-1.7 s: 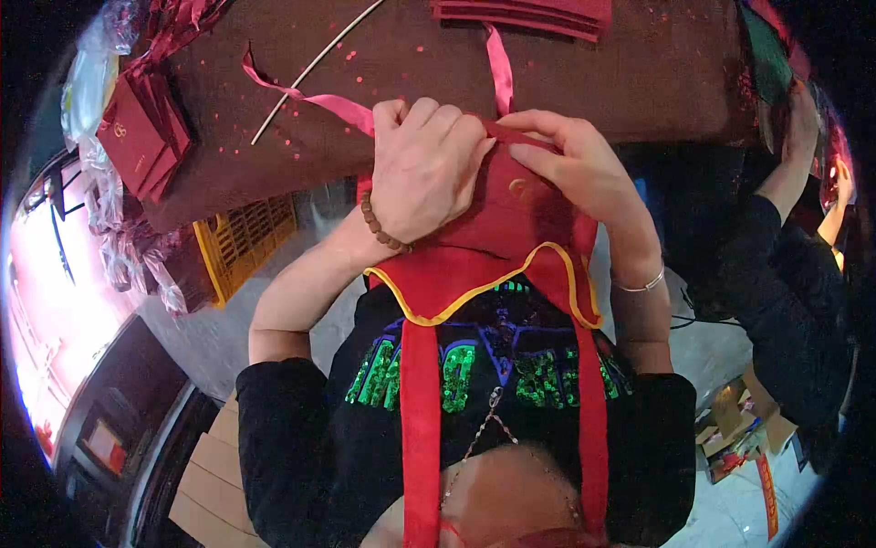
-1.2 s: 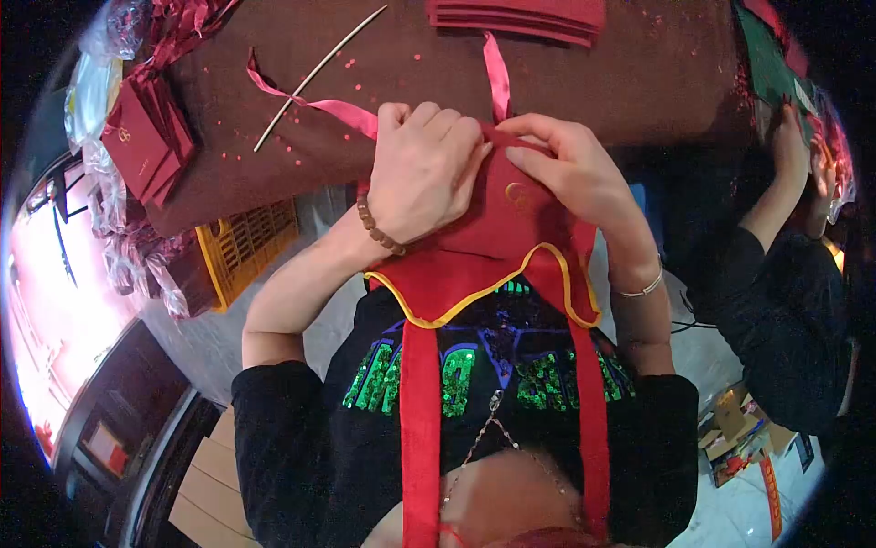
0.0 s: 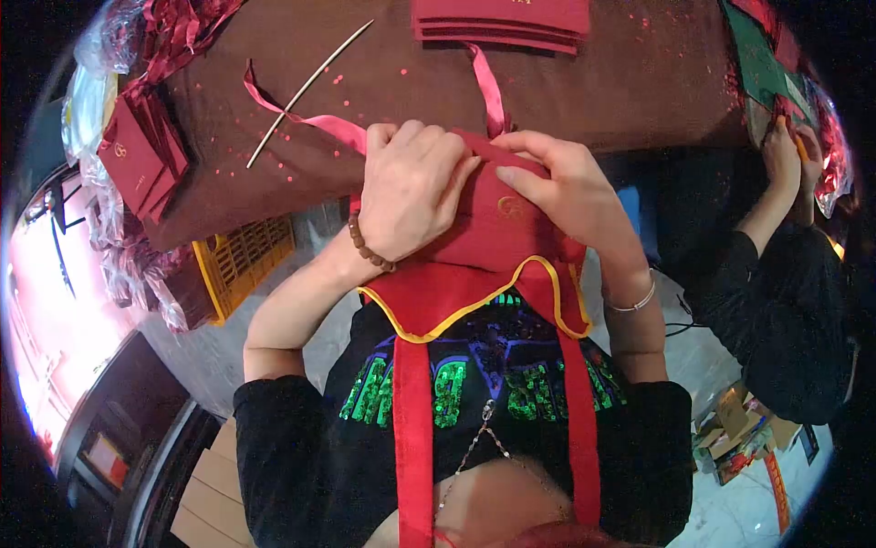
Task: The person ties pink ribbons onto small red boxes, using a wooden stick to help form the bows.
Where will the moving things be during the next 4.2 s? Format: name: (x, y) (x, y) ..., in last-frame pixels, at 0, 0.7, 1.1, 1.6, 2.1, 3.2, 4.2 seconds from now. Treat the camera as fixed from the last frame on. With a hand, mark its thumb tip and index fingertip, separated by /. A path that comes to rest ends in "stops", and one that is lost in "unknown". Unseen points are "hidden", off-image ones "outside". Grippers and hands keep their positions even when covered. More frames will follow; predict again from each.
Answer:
red paper gift bag with gold logo: (482, 208) (481, 209) (484, 211) (494, 215) (474, 213) (471, 83) (527, 30)
pink satin ribbon: (326, 125) (321, 132) (324, 131) (316, 128) (298, 140) (224, 103) (253, 36)
left hand: (472, 164)/(460, 161) (471, 168)/(461, 166) (472, 168)/(465, 166) (475, 186)/(472, 176) (454, 181)/(446, 173) (382, 31)/(376, 35) outside
right hand: (507, 171)/(502, 142) (505, 172)/(501, 145) (502, 168)/(499, 142) (502, 169)/(499, 143) (493, 162)/(482, 146) (452, 34)/(466, 17) outside

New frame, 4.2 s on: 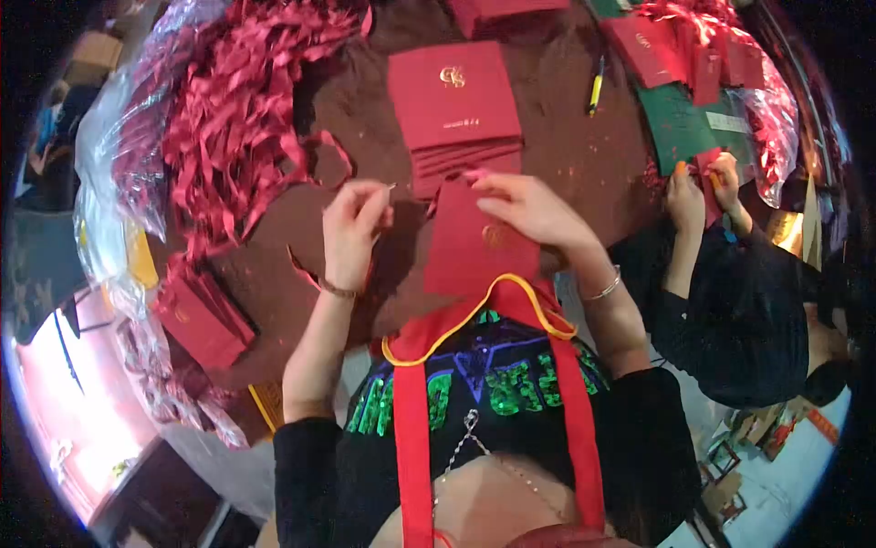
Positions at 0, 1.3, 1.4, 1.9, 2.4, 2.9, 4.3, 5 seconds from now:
red paper gift bag with gold logo: (482, 240) (441, 279) (441, 279) (433, 289) (439, 295) (436, 287) (463, 255) (463, 266)
pink satin ribbon: (318, 281) (345, 312) (339, 317) (321, 315) (382, 308) (395, 289) (390, 263) (412, 207)
left hand: (383, 196)/(387, 197) (413, 257)/(414, 245) (411, 258)/(410, 246) (422, 263)/(404, 249) (418, 258)/(417, 260) (381, 198)/(380, 200) (354, 307)/(364, 276) (450, 242)/(446, 234)
right hand: (482, 206)/(475, 189) (431, 238)/(421, 230) (429, 240)/(422, 230) (440, 261)/(438, 244) (440, 274)/(434, 258) (436, 271)/(429, 254) (498, 222)/(498, 214) (486, 230)/(487, 215)

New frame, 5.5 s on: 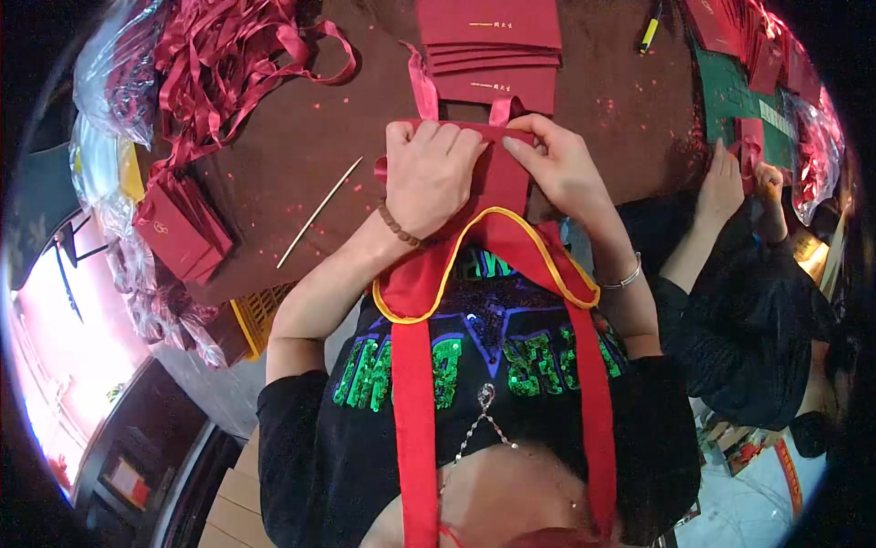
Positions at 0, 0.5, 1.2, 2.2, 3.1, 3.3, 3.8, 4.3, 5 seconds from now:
red paper gift bag with gold logo: (490, 178) (492, 188) (482, 201) (463, 203) (442, 199) (441, 198) (435, 195) (434, 155) (147, 258)
pink satin ribbon: (385, 169) (386, 179) (402, 112) (455, 189) (422, 223) (422, 224) (435, 160) (448, 113) (111, 216)
left hand: (483, 148)/(471, 151) (474, 163)/(470, 162) (474, 178)/(463, 160) (477, 149)/(468, 159) (406, 40)/(409, 58) (437, 62)/(425, 75) (442, 16)/(430, 37) (387, 146)/(374, 100) (168, 303)/(126, 274)
right hand: (509, 147)/(511, 133) (503, 158)/(498, 144) (498, 172)/(492, 150) (492, 174)/(493, 151) (491, 185)/(492, 163) (490, 184)/(491, 162) (489, 182)/(483, 142) (495, 149)/(506, 115) (427, 129)/(418, 117)

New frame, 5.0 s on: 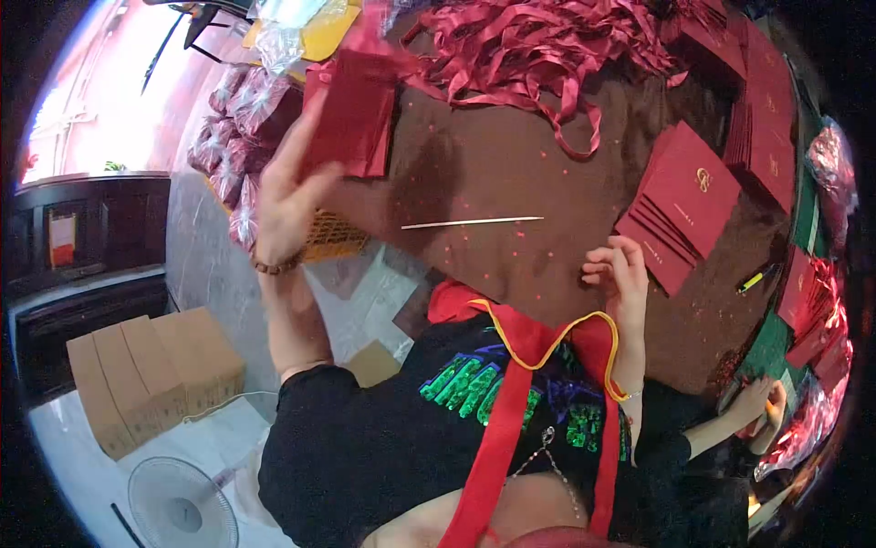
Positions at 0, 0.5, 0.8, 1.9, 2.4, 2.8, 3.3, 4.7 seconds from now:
red paper gift bag with gold logo: (693, 185) (693, 185) (693, 185) (709, 201) (604, 292) (592, 289) (587, 295) (601, 302)
pink satin ribbon: (591, 142) (591, 142) (591, 142) (591, 142) (591, 142) (606, 157) (534, 192) (505, 211)
left hand: (337, 167)/(326, 101) (389, 125)/(378, 97) (383, 111)/(375, 84) (669, 191)/(675, 152) (578, 257)/(594, 228) (586, 211)/(590, 202) (584, 187)/(585, 170) (605, 261)/(609, 254)
right hand: (618, 251)/(614, 236) (584, 265)/(587, 258) (646, 272)/(646, 265) (701, 263)/(725, 258) (624, 274)/(634, 261) (611, 277)/(628, 258) (601, 274)/(621, 254) (614, 278)/(618, 257)

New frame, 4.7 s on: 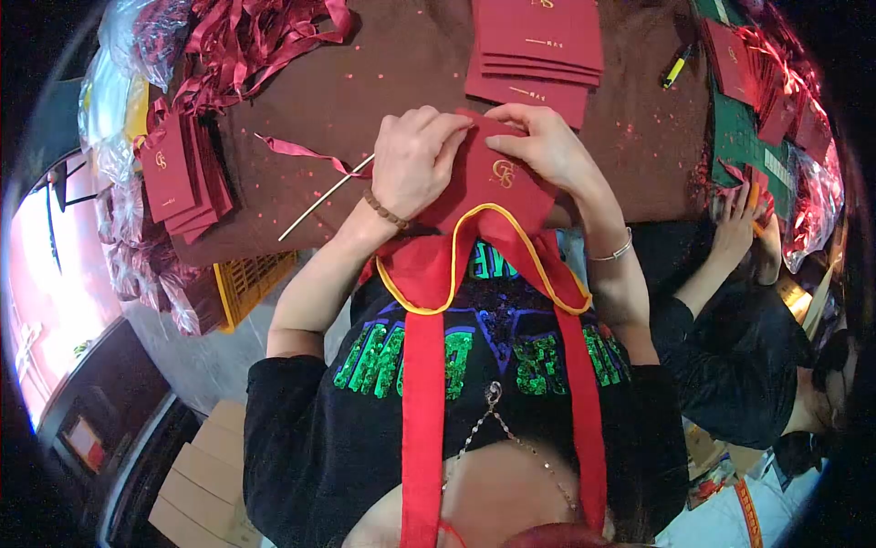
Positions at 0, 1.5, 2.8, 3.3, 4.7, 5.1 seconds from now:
left hand: (462, 135)/(462, 124) (474, 137)/(467, 134) (480, 141)/(473, 135) (470, 135)/(464, 128) (472, 151)/(464, 145) (471, 148)/(466, 139)
right hand: (491, 145)/(487, 121) (498, 141)/(490, 123) (502, 150)/(493, 130) (500, 152)/(494, 133) (494, 157)/(486, 139) (494, 155)/(487, 136)

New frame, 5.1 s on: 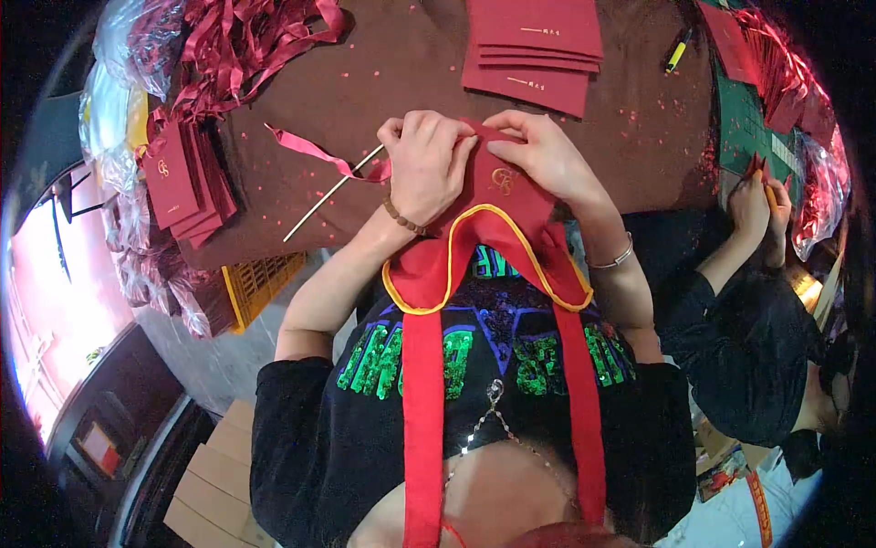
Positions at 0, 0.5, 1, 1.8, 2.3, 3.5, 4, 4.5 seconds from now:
red paper gift bag with gold logo: (495, 181) (497, 181) (498, 174) (497, 177) (498, 170) (473, 174) (473, 168) (478, 152)
pink satin ribbon: (333, 159) (334, 157) (335, 154) (330, 151) (322, 155) (303, 146) (301, 143) (298, 132)
left hand: (470, 141)/(465, 133) (471, 139)/(465, 133) (478, 134)/(472, 127) (464, 129)/(458, 125) (467, 133)/(460, 129) (451, 135)/(446, 125) (444, 121)/(438, 115) (425, 105)/(424, 99)
right hand: (495, 147)/(487, 128) (494, 148)/(485, 129) (497, 137)/(490, 119) (499, 143)/(499, 120) (484, 129)/(486, 105) (453, 126)/(452, 102) (452, 125)/(452, 104) (462, 103)/(457, 92)

